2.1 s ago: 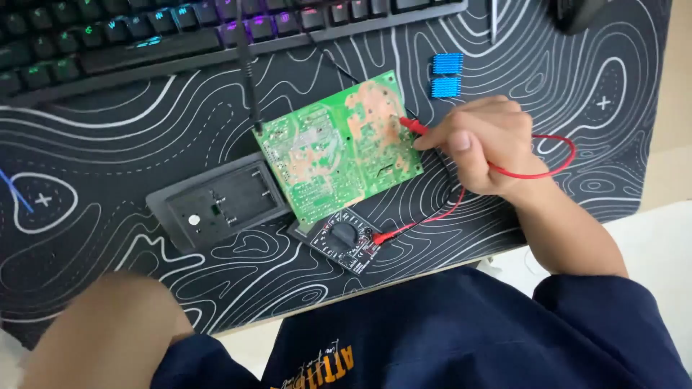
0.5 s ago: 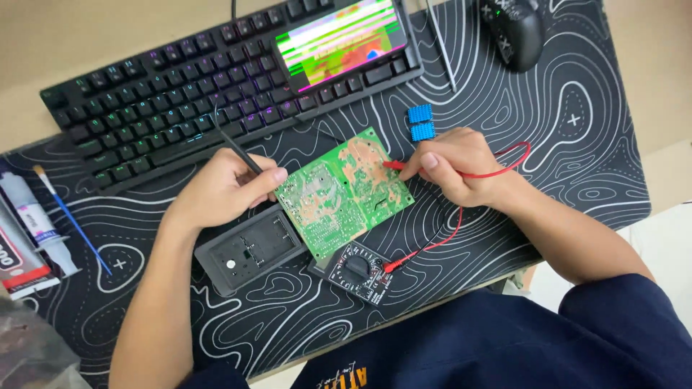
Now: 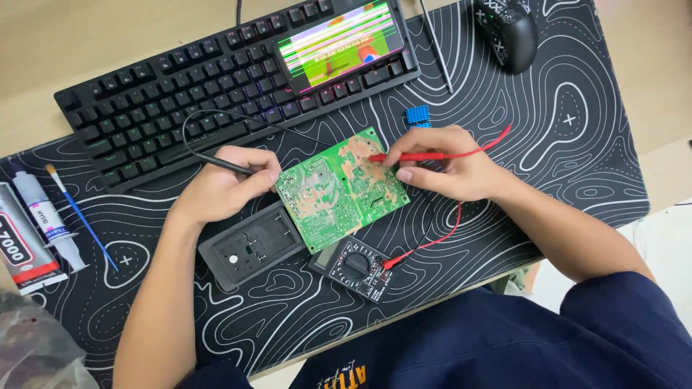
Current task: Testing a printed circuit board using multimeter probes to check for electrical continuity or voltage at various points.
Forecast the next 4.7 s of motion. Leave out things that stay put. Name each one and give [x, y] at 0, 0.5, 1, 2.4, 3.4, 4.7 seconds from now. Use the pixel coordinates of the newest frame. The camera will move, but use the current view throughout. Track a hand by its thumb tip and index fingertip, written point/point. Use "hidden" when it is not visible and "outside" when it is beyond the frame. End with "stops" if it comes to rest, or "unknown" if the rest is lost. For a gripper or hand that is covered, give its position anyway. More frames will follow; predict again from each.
red multimeter probe: [413, 157] [405, 149] [416, 153] [414, 177] [414, 194] [404, 166]
right hand: [397, 167]/[384, 163] [399, 150]/[381, 153] [403, 154]/[389, 159] [402, 174]/[390, 180] [400, 189]/[393, 202] [398, 165]/[386, 164]

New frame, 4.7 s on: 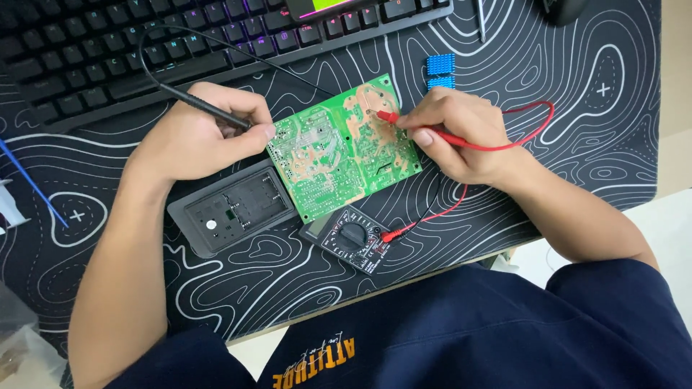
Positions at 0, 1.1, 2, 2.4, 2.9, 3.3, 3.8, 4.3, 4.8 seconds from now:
red multimeter probe: [424, 130] [425, 167] [432, 156] [432, 151] [429, 147] [410, 145] [385, 179] [372, 172] [368, 169]
black multimeter probe: [216, 112] [223, 113] [222, 115] [215, 118] [227, 112] [229, 105] [229, 104] [228, 107] [225, 109]
left hand: [269, 132]/[268, 147] [271, 136]/[269, 150] [272, 137]/[252, 159] [275, 138]/[258, 155] [284, 131]/[270, 151] stops
right hand: [418, 128]/[402, 125] [417, 170]/[396, 166] [428, 157]/[409, 162] [425, 151]/[412, 154] [426, 142]/[410, 145] [391, 138]/[396, 148] [374, 180]/[371, 172] [360, 174]/[351, 162] [361, 167]/[347, 158]

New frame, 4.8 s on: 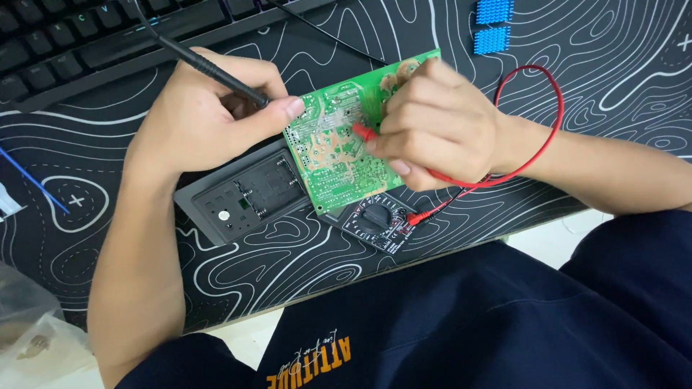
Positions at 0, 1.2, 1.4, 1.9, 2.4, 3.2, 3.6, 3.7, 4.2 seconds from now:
black multimeter probe: [225, 78] [224, 81] [223, 82] [220, 86] [238, 74] [215, 91] stops
left hand: [301, 102]/[277, 128] [299, 103]/[286, 123] [297, 102]/[286, 123] [298, 105]/[277, 127] [290, 107]/[277, 129] [280, 111]/[270, 129] stops

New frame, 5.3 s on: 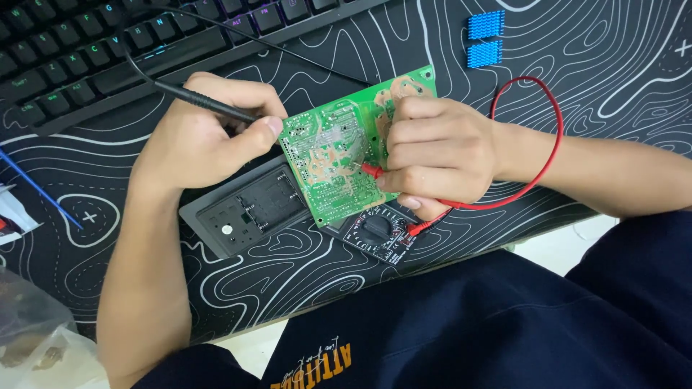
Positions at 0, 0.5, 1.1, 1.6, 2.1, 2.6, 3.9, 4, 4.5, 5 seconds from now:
red multimeter probe: [409, 187] [409, 186] [409, 190] [410, 189] [405, 179] [402, 174] [412, 188] stops
black multimeter probe: [218, 106] [222, 100] [249, 85] [258, 82] [258, 82] [221, 103] [257, 86] [268, 86] [296, 93] [252, 90]
left hand: [277, 124]/[268, 145] [278, 119]/[267, 144] [292, 110]/[234, 141] [297, 116]/[282, 135] [293, 112]/[261, 141] [277, 120]/[284, 130] [297, 116]/[232, 139] [299, 119]/[232, 139] [311, 132]/[248, 142] [289, 113]/[253, 145]
right hand: [402, 192]/[383, 180] [404, 192]/[386, 180] [410, 202]/[387, 184] [407, 198]/[386, 182] [404, 186]/[385, 174] [398, 177]/[381, 167] [409, 196]/[388, 182] [409, 195]/[389, 182] [407, 189]/[389, 180] [406, 188]/[388, 178]

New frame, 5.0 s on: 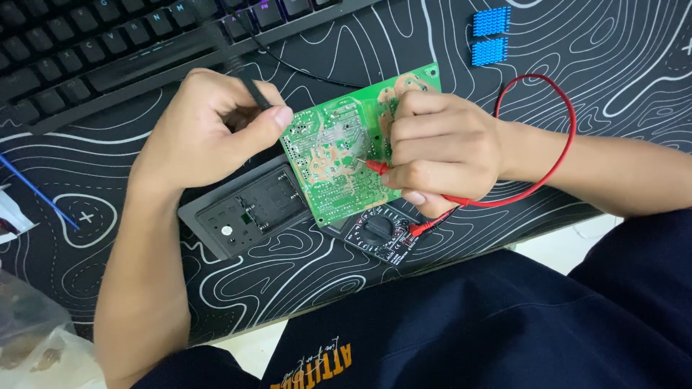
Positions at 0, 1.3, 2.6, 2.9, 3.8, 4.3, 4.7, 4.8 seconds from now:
red multimeter probe: [414, 184] [487, 76] [463, 117] [463, 114] [464, 116] [462, 117] [452, 135] [449, 141]
black multimeter probe: [252, 88] [217, 103] [213, 111] [215, 102] [254, 92] [286, 90] [294, 91] [295, 93]
left hand: [289, 111]/[253, 143] [279, 118]/[280, 138] [274, 124]/[263, 144] [281, 111]/[249, 139] [283, 126]/[243, 151] [298, 129]/[257, 146] [300, 131]/[255, 147] [300, 132]/[251, 148]
right hand: [410, 189]/[390, 178] [494, 22]/[458, 86] [454, 103]/[429, 116] [456, 100]/[427, 116] [455, 104]/[434, 116] [454, 107]/[429, 117] [445, 136]/[424, 132] [441, 141]/[423, 135]

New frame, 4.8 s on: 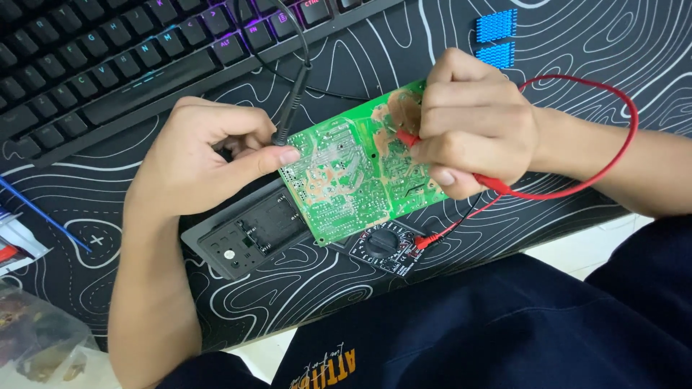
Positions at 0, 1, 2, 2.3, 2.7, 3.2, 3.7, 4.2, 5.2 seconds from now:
red multimeter probe: [451, 162] [438, 239] [432, 225] [433, 222] [435, 221] [436, 219] [436, 218] [441, 207] [448, 117]
left hand: [297, 153]/[248, 171] [299, 157]/[243, 171] [298, 157]/[243, 170] [297, 157]/[242, 171] [298, 157]/[240, 171] [298, 157]/[240, 172] [297, 156]/[238, 171] [296, 156]/[234, 171] [295, 152]/[232, 168]
right hand: [442, 165]/[424, 154] [420, 241]/[422, 231] [412, 230]/[405, 222] [414, 225]/[404, 220] [416, 227]/[409, 219] [418, 225]/[410, 218] [417, 222]/[409, 216] [420, 211]/[429, 210] [429, 103]/[384, 104]

